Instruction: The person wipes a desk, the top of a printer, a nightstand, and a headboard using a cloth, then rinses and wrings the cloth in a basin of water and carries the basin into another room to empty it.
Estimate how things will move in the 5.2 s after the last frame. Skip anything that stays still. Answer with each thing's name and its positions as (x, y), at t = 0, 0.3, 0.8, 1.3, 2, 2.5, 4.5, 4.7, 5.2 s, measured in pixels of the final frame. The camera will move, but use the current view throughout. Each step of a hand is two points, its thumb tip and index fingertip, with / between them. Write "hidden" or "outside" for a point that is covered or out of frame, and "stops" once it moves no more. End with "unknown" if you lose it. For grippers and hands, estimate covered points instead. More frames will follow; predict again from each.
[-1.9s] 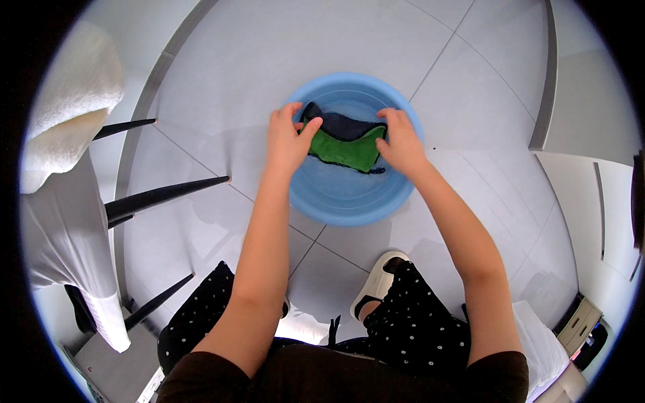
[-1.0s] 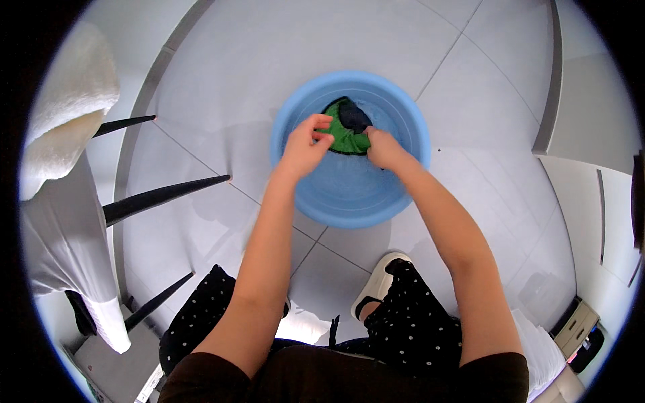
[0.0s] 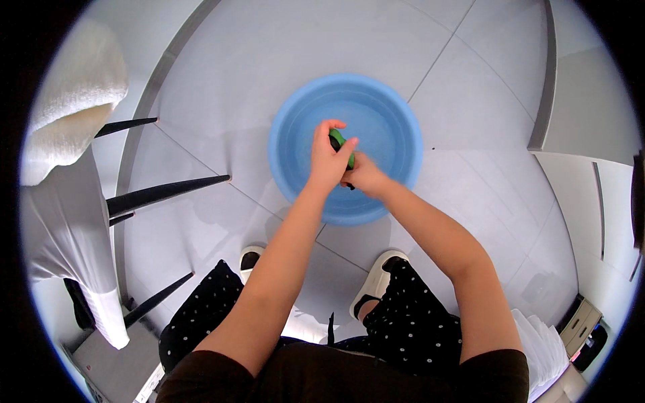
green and dark gray cloth: (341, 146) (340, 155) hidden hidden (350, 169) (353, 150) (350, 180) (363, 165) hidden
left hand: (350, 139)/(343, 125) (337, 130)/(334, 124) (341, 132)/(347, 142) (365, 135)/(358, 153) (333, 140)/(338, 147) (345, 162)/(349, 130) (353, 195)/(353, 171) (359, 189)/(359, 146) (354, 184)/(367, 176)
right hand: (332, 177)/(330, 164) (328, 179)/(330, 172) (330, 183)/(333, 184) (332, 186)/(334, 180) (356, 184)/(357, 176) (353, 167)/(360, 144) (358, 191)/(356, 177) (359, 177)/(357, 169) (351, 212)/(365, 196)

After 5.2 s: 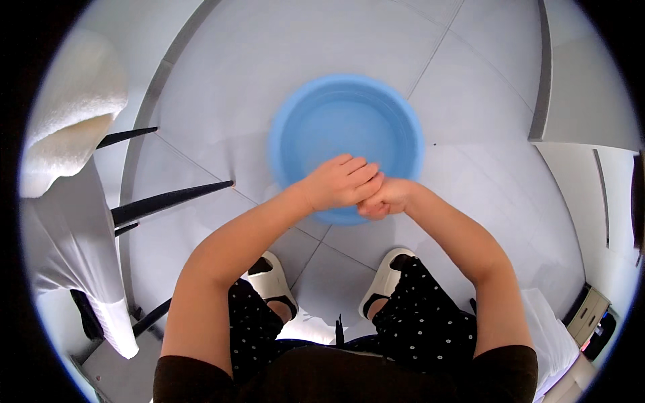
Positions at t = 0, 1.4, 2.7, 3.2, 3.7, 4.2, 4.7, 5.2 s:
green and dark gray cloth: hidden (351, 178) (400, 147) (411, 145) (425, 133) (407, 116) (435, 107) (373, 102)
left hand: (363, 183)/(376, 175) (364, 194)/(361, 187) (397, 147)/(384, 135) (411, 128)/(409, 139) (428, 144)/(422, 132) (400, 96)/(397, 89) (441, 95)/(434, 84) (373, 89)/(372, 82)
right hand: (361, 211)/(375, 195) (359, 170)/(363, 169) (394, 165)/(403, 125) (427, 123)/(405, 117) (438, 110)/(426, 122) (409, 145)/(413, 101) (451, 123)/(451, 107) (473, 132)/(474, 128)

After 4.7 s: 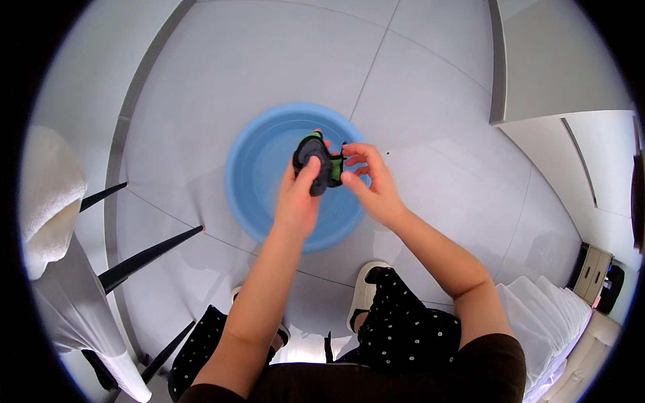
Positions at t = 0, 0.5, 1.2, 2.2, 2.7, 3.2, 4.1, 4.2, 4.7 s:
green and dark gray cloth: (316, 164) (254, 180) (218, 176) (209, 101) hidden hidden hidden hidden hidden
blue plastic basin: (298, 176) (298, 176) (298, 176) (304, 134) (332, 140) hidden hidden hidden hidden
left hand: (316, 154)/(318, 135) (247, 170)/(252, 157) (201, 152)/(217, 162) (214, 89)/(215, 86) unknown
right hand: (342, 173)/(344, 152) (399, 153)/(400, 149) (388, 138)/(387, 136) (350, 80)/(344, 84) unknown

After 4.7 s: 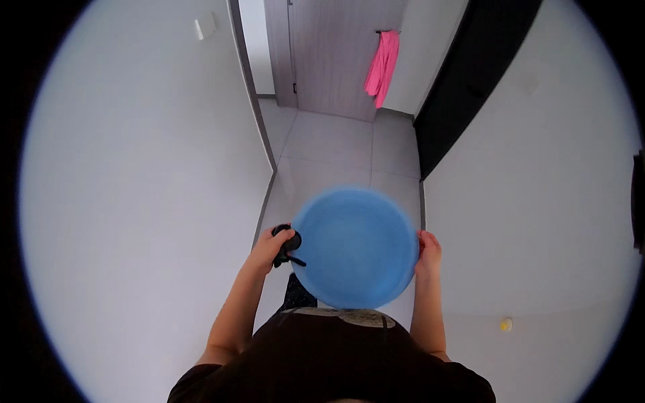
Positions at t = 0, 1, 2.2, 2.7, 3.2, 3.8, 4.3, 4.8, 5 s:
green and dark gray cloth: (286, 244) (311, 7) (254, 7) (224, 12) (203, 16) (187, 25) (183, 37) (182, 53) (183, 57)
blue plastic basin: (354, 248) (328, 13) (261, 12) (232, 16) (211, 19) (195, 28) (190, 40) (190, 57) (191, 61)
left hand: (291, 228)/(295, 226) (312, 5)/(312, 7) (253, 5)/(251, 8) (223, 11)/(223, 12) (202, 15)/(203, 16) (187, 24)/(185, 27) (182, 36)/(181, 38) (182, 53)/(181, 54) (183, 57)/(182, 58)
right hand: (423, 231)/(418, 231) (344, 3)/(344, 4) (266, 2)/(266, 3) (238, 6)/(238, 6) (216, 10)/(216, 11) (200, 17)/(200, 17) (191, 29)/(191, 30) (191, 46)/(191, 46) (192, 50)/(193, 50)

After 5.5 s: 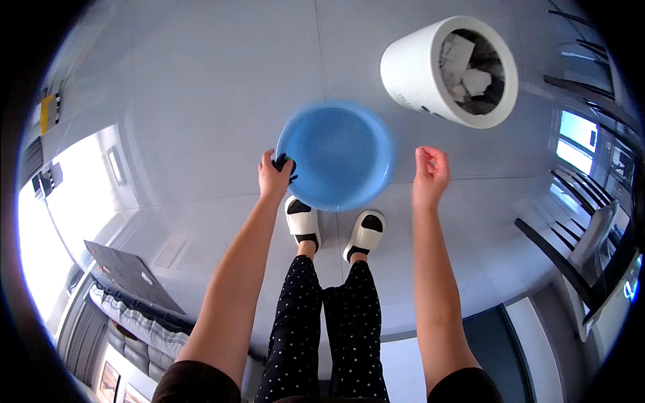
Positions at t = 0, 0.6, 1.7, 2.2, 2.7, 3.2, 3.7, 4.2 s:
green and dark gray cloth: (285, 166) (311, 223) (334, 381) outside outside outside outside outside
left hand: (289, 159)/(273, 149) (313, 208)/(313, 197) (339, 372)/(344, 363) unknown
right hand: (420, 145)/(423, 147) (508, 92)/(511, 93) outside unknown

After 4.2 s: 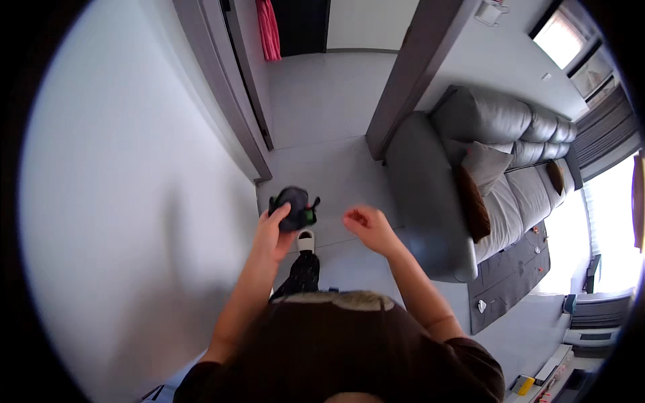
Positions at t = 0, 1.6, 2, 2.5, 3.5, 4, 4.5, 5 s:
green and dark gray cloth: (293, 209) outside outside outside (481, 19) (502, 37) (499, 37) (528, 58)
left hand: (287, 197)/(296, 191) outside outside outside (481, 19)/(482, 19) (503, 36)/(504, 39) (498, 33)/(500, 36) (528, 56)/(530, 59)
right hand: (346, 214)/(346, 212) outside outside (452, 11)/(451, 12) (491, 27)/(492, 28) (511, 51)/(511, 52) (517, 49)/(516, 49) (531, 72)/(530, 72)

